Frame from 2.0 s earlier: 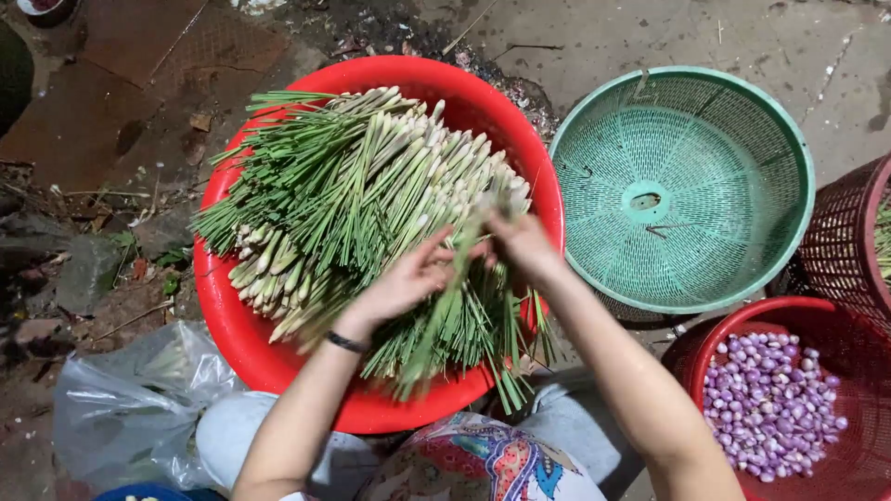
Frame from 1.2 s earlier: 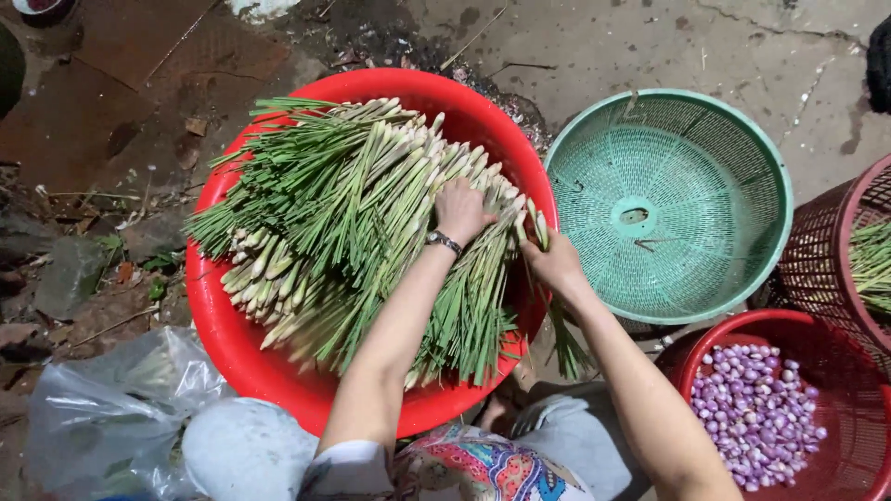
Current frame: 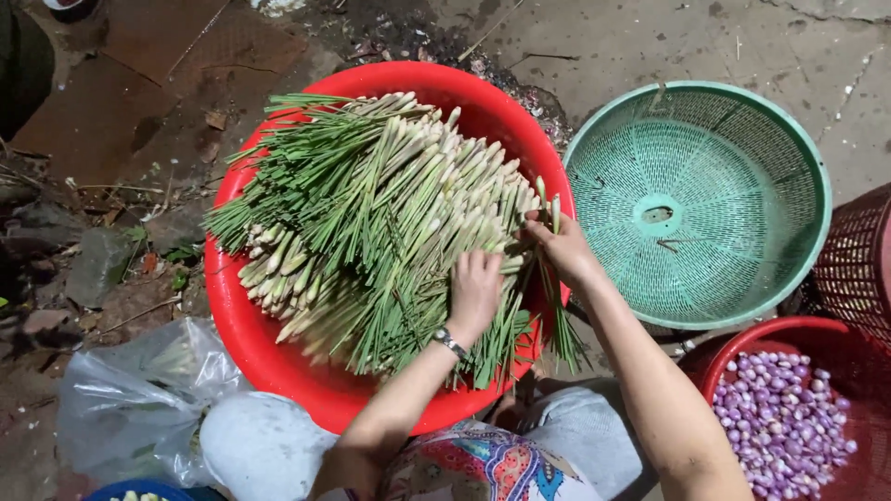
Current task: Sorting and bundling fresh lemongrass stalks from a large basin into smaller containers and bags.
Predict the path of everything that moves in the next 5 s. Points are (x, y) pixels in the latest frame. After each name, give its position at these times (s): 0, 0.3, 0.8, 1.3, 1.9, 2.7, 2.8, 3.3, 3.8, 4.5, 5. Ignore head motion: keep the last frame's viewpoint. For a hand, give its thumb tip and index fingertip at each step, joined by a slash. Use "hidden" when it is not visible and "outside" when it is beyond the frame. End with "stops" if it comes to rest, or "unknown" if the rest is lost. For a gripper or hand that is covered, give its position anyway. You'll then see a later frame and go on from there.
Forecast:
small bunch of thin lemongrass stalks: (553, 271) (552, 274) (541, 283) (526, 264) (548, 287) (544, 274) (541, 273) (544, 276) (549, 276) (508, 297) (520, 272)
left hand: (499, 276)/(499, 259) (439, 222)/(432, 218) (439, 151)/(448, 135) (486, 191)/(497, 185) (468, 251)/(452, 240) (461, 182)/(463, 183) (472, 195)/(473, 197) (460, 235)/(443, 209) (451, 226)/(431, 192) (467, 253)/(465, 231) (451, 234)/(454, 223)
right hand: (522, 220)/(524, 214) (525, 221)/(526, 215) (515, 224)/(513, 214) (501, 212)/(500, 202) (513, 241)/(521, 242) (520, 224)/(517, 217) (519, 220)/(515, 213) (553, 207)/(545, 210) (546, 207)/(544, 210) (477, 234)/(490, 232) (502, 213)/(507, 217)

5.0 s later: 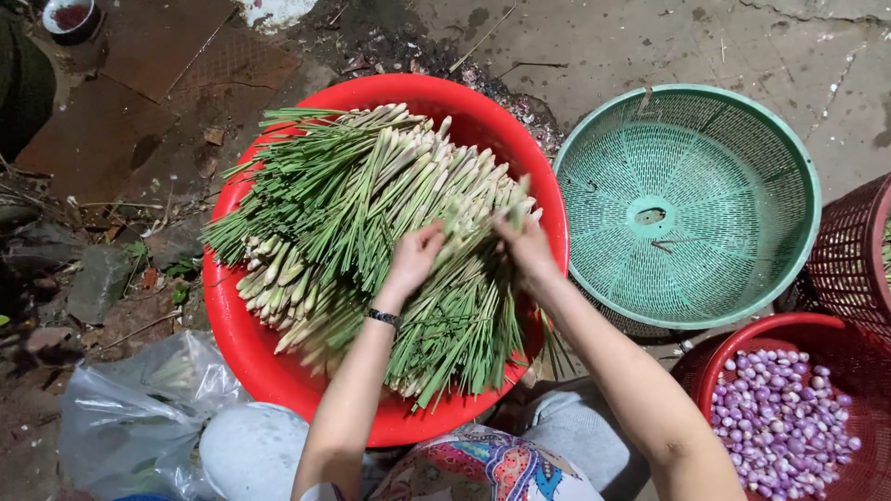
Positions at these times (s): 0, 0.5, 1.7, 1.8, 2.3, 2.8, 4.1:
small bunch of thin lemongrass stalks: (515, 276) (578, 234) (541, 268) (533, 262) (670, 219) (658, 223) outside
left hand: (446, 240)/(449, 229) (487, 211)/(492, 206) (450, 220)/(449, 214) (461, 213)/(461, 209) (477, 275)/(448, 238) (431, 241)/(428, 232) (438, 310)/(431, 265)
right hand: (496, 218)/(501, 222) (579, 172)/(582, 172) (524, 210)/(529, 201) (520, 200)/(527, 198) (737, 171)/(727, 156) (692, 170)/(690, 159) outside

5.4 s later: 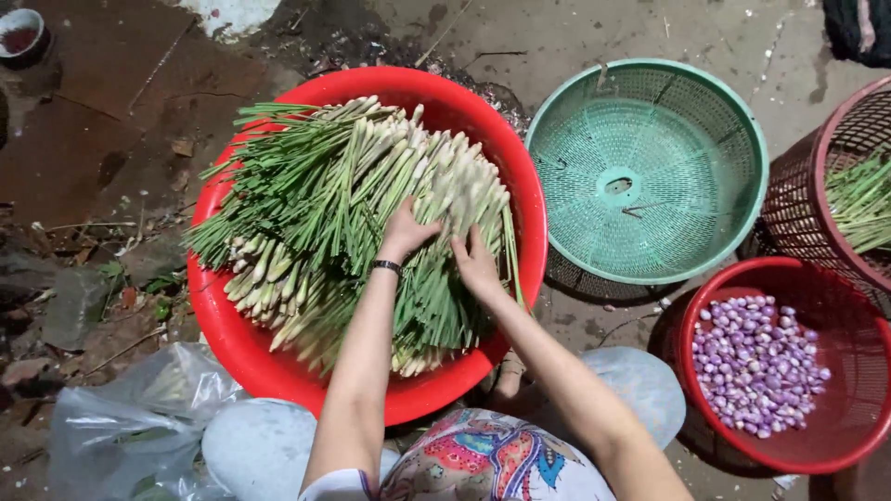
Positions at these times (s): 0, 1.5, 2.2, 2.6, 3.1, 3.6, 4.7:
thick bundle of lemongrass stalks: (439, 244) (402, 268) (341, 173) (371, 235) (481, 96) (487, 161) (392, 228)
left hand: (444, 224)/(411, 198) (417, 227)/(419, 203) (312, 140)/(330, 141) (333, 111)/(359, 114) (415, 142)/(428, 130) (446, 195)/(453, 184) (426, 237)/(438, 228)
right hand: (453, 233)/(473, 224) (408, 274)/(416, 215) (431, 128)/(421, 65) (383, 178)/(340, 161) (408, 150)/(421, 115) (470, 198)/(522, 92) (497, 192)/(419, 222)

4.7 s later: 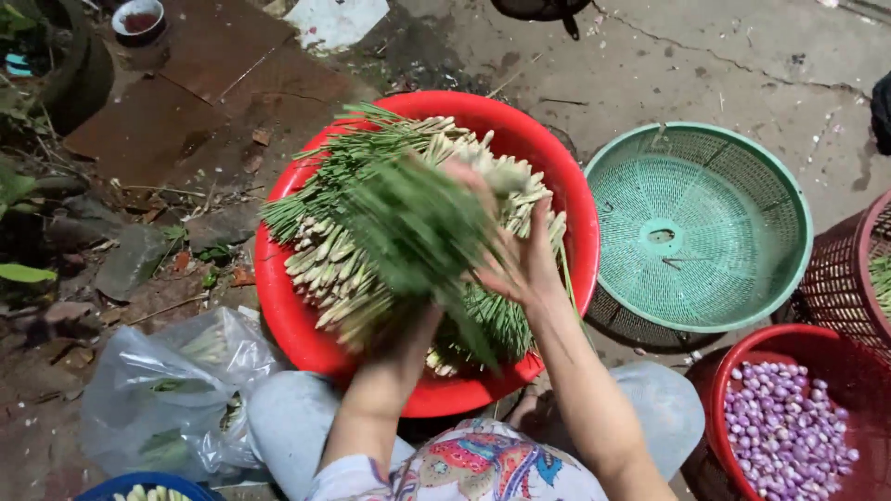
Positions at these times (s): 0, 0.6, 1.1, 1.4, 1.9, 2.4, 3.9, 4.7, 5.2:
thick bundle of lemongrass stalks: (439, 230) (468, 266) (423, 296) (418, 304) (423, 315) (435, 312) (428, 320) (429, 317) (419, 306)
few slender lemongrass stalks: hidden hidden hidden hidden hidden hidden (461, 281) (483, 340) (624, 228)
left hand: (462, 246)/(475, 241) (476, 299)/(435, 242) (440, 332)/(444, 311) (435, 340)/(444, 332) (429, 340)/(452, 331) (440, 340)/(445, 327) (453, 371)/(456, 340) (390, 298)/(410, 295) (397, 309)/(417, 298)
right hand: (545, 208)/(471, 223) (442, 245)/(482, 207) (413, 273)/(438, 216) (423, 272)/(448, 249) (441, 265)/(453, 254) (442, 256)/(449, 255) (441, 304)/(431, 260) (444, 327)/(432, 312) (630, 225)/(624, 207)

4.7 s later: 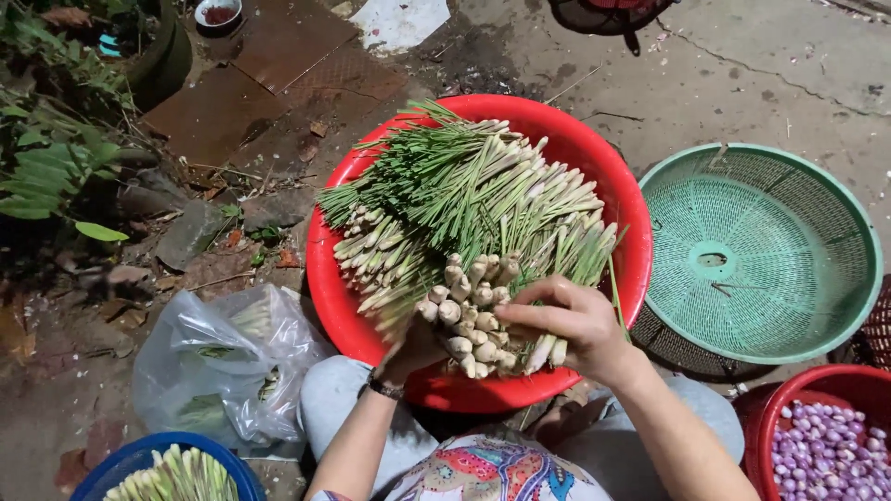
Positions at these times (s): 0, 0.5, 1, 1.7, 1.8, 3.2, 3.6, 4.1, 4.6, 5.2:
thick bundle of lemongrass stalks: (471, 323) (462, 311) (455, 302) (465, 315) (465, 316) (423, 267) (373, 285) (361, 304) (352, 290) (396, 230)
few slender lemongrass stalks: (546, 345) (705, 249) (526, 292) (533, 281) (535, 278) (618, 276) (544, 294) (479, 326) (467, 301) (494, 245)
left hand: (434, 299)/(454, 299) (441, 310)/(461, 303) (453, 315)/(465, 302) (472, 347)/(485, 351) (472, 340)/(484, 346) (404, 247)/(433, 228) (386, 275)/(394, 269) (384, 297)/(388, 302) (370, 286)/(375, 289) (433, 251)/(416, 236)
right hand: (506, 328)/(497, 312) (712, 246)/(708, 228) (502, 305)/(504, 259) (516, 289)/(510, 286) (518, 284)/(511, 283) (565, 273)/(573, 257) (503, 305)/(509, 288) (418, 360)/(423, 332) (398, 331)/(417, 309) (446, 216)/(457, 197)

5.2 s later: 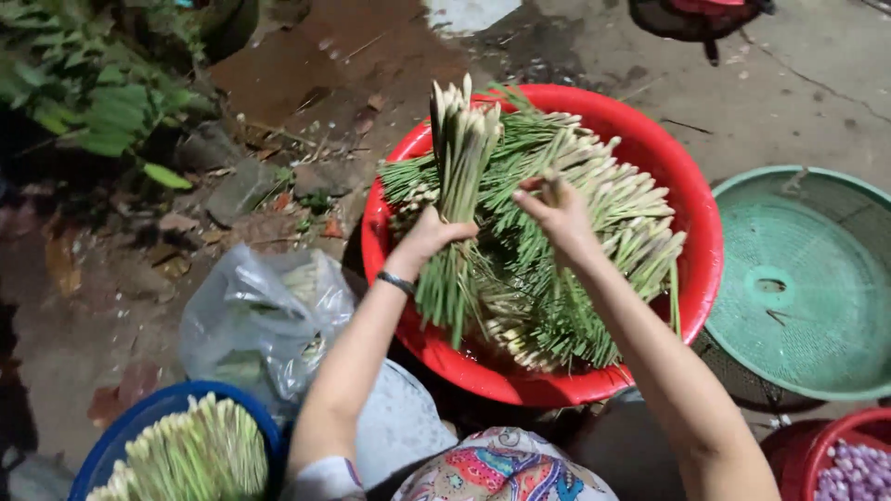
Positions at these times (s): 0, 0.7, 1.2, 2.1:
thick bundle of lemongrass stalks: (454, 209) (522, 247) (483, 248) (514, 273)
few slender lemongrass stalks: (561, 237) (579, 233) (644, 232) (593, 248)
left hand: (490, 235)/(471, 218) (528, 253)/(528, 263) (501, 256)/(509, 245) (522, 283)/(524, 276)
right hand: (515, 200)/(528, 182) (558, 189)/(565, 195) (638, 157)/(646, 157) (549, 229)/(555, 218)

